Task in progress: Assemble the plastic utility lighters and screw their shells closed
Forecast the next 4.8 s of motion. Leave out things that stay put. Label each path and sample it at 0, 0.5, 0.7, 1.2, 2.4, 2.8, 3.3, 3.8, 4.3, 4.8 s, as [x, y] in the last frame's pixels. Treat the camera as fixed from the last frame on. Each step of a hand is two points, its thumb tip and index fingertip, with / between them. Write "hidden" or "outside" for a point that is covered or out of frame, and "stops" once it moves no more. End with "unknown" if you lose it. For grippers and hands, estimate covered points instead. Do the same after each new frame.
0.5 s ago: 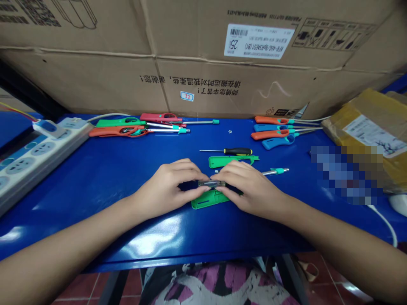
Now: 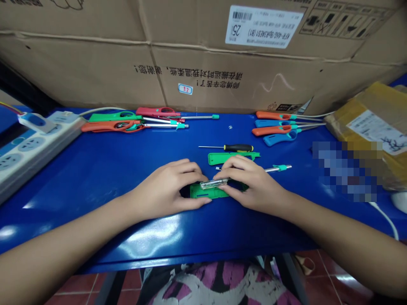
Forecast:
green lighter shell half with trigger loop: [215, 192] [215, 193] [214, 194] [216, 193] [223, 190] [220, 193] [221, 196] [218, 194] [216, 194] [217, 188]
clear lighter fuel tank: [213, 183] [213, 184] [212, 184] [210, 192] [207, 189] [211, 185] [214, 186] [208, 193] [205, 198] [206, 186]
left hand: [209, 199]/[210, 186] [207, 193]/[210, 182] [208, 191]/[209, 186] [199, 203]/[210, 182] [209, 194]/[211, 190] [206, 190]/[211, 185] [206, 192]/[212, 185] [207, 198]/[212, 194] [205, 200]/[210, 195] [207, 190]/[213, 186]
right hand: [222, 185]/[214, 182] [219, 188]/[215, 185] [218, 190]/[215, 184] [218, 196]/[214, 192] [229, 190]/[222, 186] [227, 190]/[227, 196] [230, 188]/[229, 197] [223, 194]/[227, 197] [221, 198]/[225, 198] [221, 190]/[224, 193]

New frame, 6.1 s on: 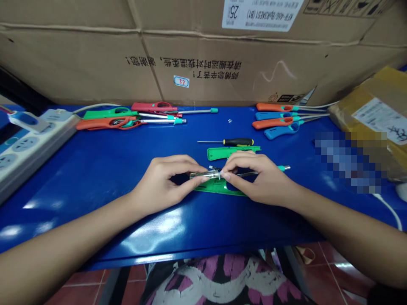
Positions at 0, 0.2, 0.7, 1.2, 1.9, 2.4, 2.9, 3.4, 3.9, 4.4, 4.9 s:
green lighter shell half with trigger loop: [218, 187] [218, 187] [218, 187] [218, 187] [218, 187] [222, 188] [217, 176] [213, 177] [215, 176] [214, 177] [215, 172]
clear lighter fuel tank: [203, 175] [207, 171] [208, 172] [209, 172] [203, 179] [207, 197] stops
metal lighter nozzle tube with teal collar: [280, 169] [280, 169] [280, 169] [280, 169] [280, 169] [280, 169] [287, 172] [293, 174] [285, 166] [283, 163] [261, 165]
black piezo igniter with wires: [218, 169] [218, 169] [218, 169] [218, 169] [218, 169] [219, 168] [227, 158] [221, 169] [220, 170] [221, 170] [215, 168]
left hand: [206, 179]/[210, 172] [205, 174]/[209, 171] [206, 175]/[211, 172] [206, 176]/[211, 173] [204, 184]/[214, 175] [209, 204]/[219, 185] [203, 180]/[211, 172] [202, 181]/[218, 169] [204, 183]/[219, 173] [205, 184]/[218, 173] [196, 180]/[212, 169]
right hand: [224, 177]/[223, 179] [224, 173]/[224, 173] [223, 172]/[224, 174] [223, 171]/[224, 175] [227, 164]/[224, 167] [224, 168]/[224, 169] [234, 163]/[233, 162] [231, 171]/[226, 173] [229, 170]/[225, 172] [225, 170]/[226, 171] [256, 169]/[250, 166]

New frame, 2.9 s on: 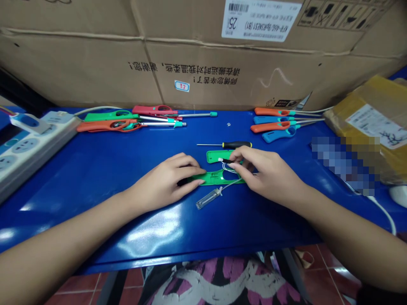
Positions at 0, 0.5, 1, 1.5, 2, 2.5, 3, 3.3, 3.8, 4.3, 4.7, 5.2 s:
metal lighter nozzle tube with teal collar: [285, 174] [289, 177] [281, 169] [280, 166] [259, 168] [253, 172] [250, 173] [242, 174] [239, 174] hidden hidden hidden
black piezo igniter with wires: [226, 161] [220, 171] [220, 172] [220, 172] [214, 171] [212, 169] [212, 170] [211, 169] [211, 170] [212, 170] stops
left hand: [202, 182]/[210, 175] [201, 183]/[217, 172] [203, 185]/[218, 176] [204, 187]/[218, 176] [196, 182]/[212, 172] [194, 181]/[210, 173] [195, 180]/[211, 173] [195, 180]/[211, 172] [195, 179]/[211, 172] [196, 181]/[213, 174] [198, 182]/[214, 174] [204, 201]/[201, 199]
right hand: [233, 166]/[232, 165] [230, 173]/[225, 175] [228, 173]/[224, 174] [224, 173]/[225, 174] [254, 172]/[249, 169] [251, 174]/[248, 175] [247, 174]/[249, 179] [250, 173]/[250, 182] [243, 180]/[240, 176] [236, 172]/[235, 178] [236, 172]/[241, 176] [240, 172]/[243, 176]

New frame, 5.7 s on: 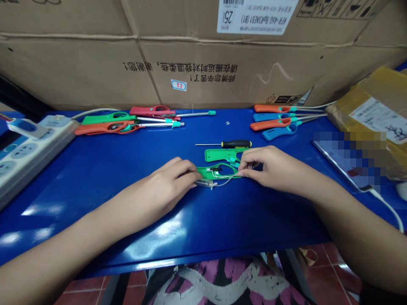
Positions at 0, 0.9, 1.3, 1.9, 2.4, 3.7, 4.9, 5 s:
green lighter shell half with trigger loop: [211, 173] [212, 171] [212, 172] [211, 172] [212, 172] [212, 175] [201, 179] [202, 179]
clear lighter fuel tank: [203, 182] [201, 172] [200, 172] [202, 173] [203, 172] [203, 178] hidden hidden
teal plastic trigger: [233, 162] [233, 162] [233, 162] [233, 162] hidden hidden [214, 174] [213, 174]
left hand: [194, 185]/[204, 180] [198, 174]/[202, 172] [197, 175]/[201, 173] [199, 174]/[205, 173] [199, 174]/[205, 172] [204, 184]/[214, 170] [210, 184]/[216, 173] [211, 182]/[214, 173]
right hand: [239, 171]/[244, 176] [241, 169]/[244, 176] [241, 170]/[244, 177] [240, 170]/[243, 176] [230, 174]/[227, 175] [228, 179]/[224, 180] [215, 180]/[217, 176] [216, 180]/[217, 175]

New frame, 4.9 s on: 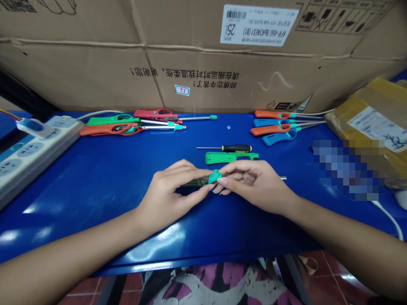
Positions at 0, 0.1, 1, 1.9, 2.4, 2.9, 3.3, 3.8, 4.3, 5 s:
green lighter shell half with trigger loop: [202, 182] [202, 182] [209, 180] [214, 183] stops
teal plastic trigger: [214, 177] [214, 177] [222, 171] [223, 179] [220, 179] stops
left hand: [211, 187]/[217, 176] [211, 185]/[214, 177] [209, 186]/[212, 180] [206, 191]/[215, 177] [206, 190]/[215, 177] [205, 188]/[215, 176] [205, 188]/[215, 174] [205, 189]/[218, 183] stops
right hand: [216, 183]/[217, 179] [217, 183]/[217, 178] [226, 177]/[221, 170] [227, 182]/[230, 181] [229, 180]/[228, 185] [226, 180]/[229, 185] [227, 181]/[226, 185] [227, 178]/[230, 182] [228, 182]/[226, 188] [226, 181]/[228, 186]

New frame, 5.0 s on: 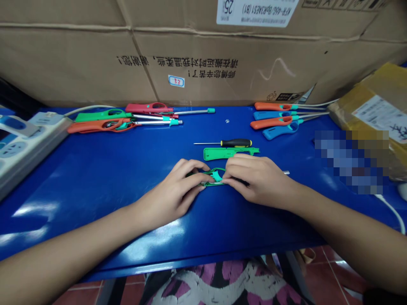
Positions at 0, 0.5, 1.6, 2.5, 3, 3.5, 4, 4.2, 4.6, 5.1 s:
green lighter shell half with trigger loop: [212, 179] [215, 179] [214, 181] [208, 173] stops
teal plastic trigger: [216, 176] [219, 179] [214, 182] [206, 173] [206, 173] [213, 169] stops
left hand: [202, 185]/[215, 184] [203, 188]/[218, 185] [208, 185]/[210, 178] [201, 172]/[205, 163] [202, 171]/[205, 163] [191, 167]/[194, 162] [191, 170]/[192, 172] [192, 172]/[204, 165] [196, 184]/[212, 173] [196, 179]/[206, 172]
right hand: [224, 179]/[228, 184] [225, 187]/[223, 169] [218, 190]/[215, 181] [237, 175]/[228, 175] [235, 174]/[226, 178] [241, 173]/[239, 178] stops

